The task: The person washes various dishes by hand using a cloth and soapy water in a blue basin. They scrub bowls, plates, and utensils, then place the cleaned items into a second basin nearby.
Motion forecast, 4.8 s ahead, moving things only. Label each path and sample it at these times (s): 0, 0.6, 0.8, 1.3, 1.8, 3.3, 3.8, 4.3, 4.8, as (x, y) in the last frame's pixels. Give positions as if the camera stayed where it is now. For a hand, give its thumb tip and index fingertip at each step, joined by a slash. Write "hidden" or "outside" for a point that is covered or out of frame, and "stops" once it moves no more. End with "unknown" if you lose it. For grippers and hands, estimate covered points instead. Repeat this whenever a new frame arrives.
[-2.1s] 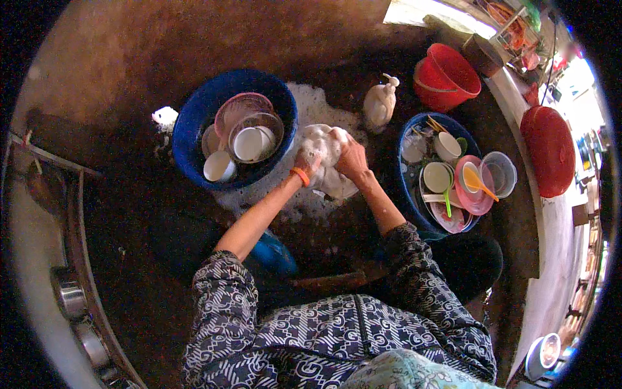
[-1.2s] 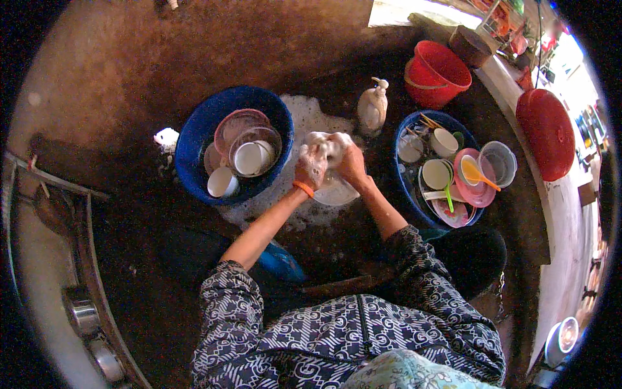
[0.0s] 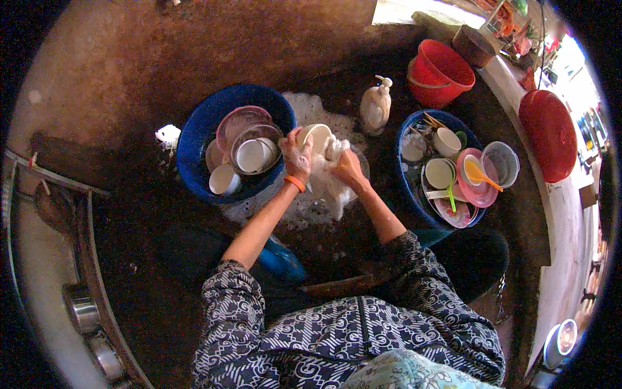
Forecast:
cream bowl: (314, 139) (323, 151) (324, 146) (325, 151) (316, 149) (326, 144) (326, 173) (236, 145) (248, 152)
soapy white dishcloth: (333, 175) (326, 170) (321, 163) (343, 144) (319, 144) (333, 173) (336, 166) (360, 168) (358, 163)
left hand: (309, 140)/(302, 128) (314, 136)/(310, 139) (318, 134)/(313, 137) (319, 156)/(322, 147) (313, 153)/(323, 148) (328, 152)/(315, 129) (320, 163)/(318, 153) (236, 147)/(236, 147) (234, 153)/(233, 156)
right hand: (325, 164)/(332, 152) (321, 154)/(328, 138) (312, 168)/(318, 152) (338, 134)/(332, 128) (306, 152)/(318, 133) (320, 164)/(320, 148) (331, 158)/(329, 143) (361, 149)/(372, 136) (414, 177)/(420, 176)

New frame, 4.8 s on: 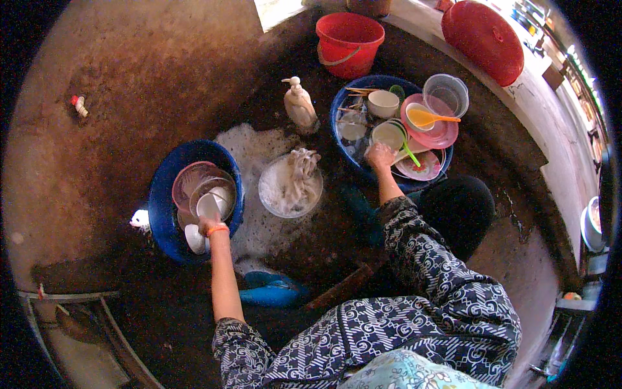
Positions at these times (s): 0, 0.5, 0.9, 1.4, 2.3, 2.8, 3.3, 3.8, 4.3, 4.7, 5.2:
soapy white dishcloth: (303, 173) (303, 173) (303, 173) (303, 173) (261, 190) (284, 178) (289, 179) (292, 195) (278, 165) (282, 184) (254, 186)
small white bowl: (388, 136) (379, 137) (369, 141) (257, 187) (262, 186) (269, 186) (267, 183) (256, 177) (260, 173) (254, 176) (255, 181)
left hand: (199, 212)/(200, 214) (223, 195)/(211, 198) (235, 188)/(232, 186) (252, 179)/(264, 176) (263, 178)/(260, 168) (280, 176)/(280, 168) (278, 180)/(273, 171) (265, 173)/(253, 163) (268, 171)/(266, 166) (257, 173)/(252, 168) (263, 179)/(265, 174)
right hand: (371, 152)/(376, 149) (357, 146)/(374, 145) (365, 118)/(368, 127) (271, 197)/(274, 191) (254, 172)/(252, 167) (290, 175)/(282, 157) (291, 176)/(291, 166) (283, 194)/(276, 182) (272, 189)/(271, 162) (276, 188)/(281, 169) (269, 190)/(247, 171)

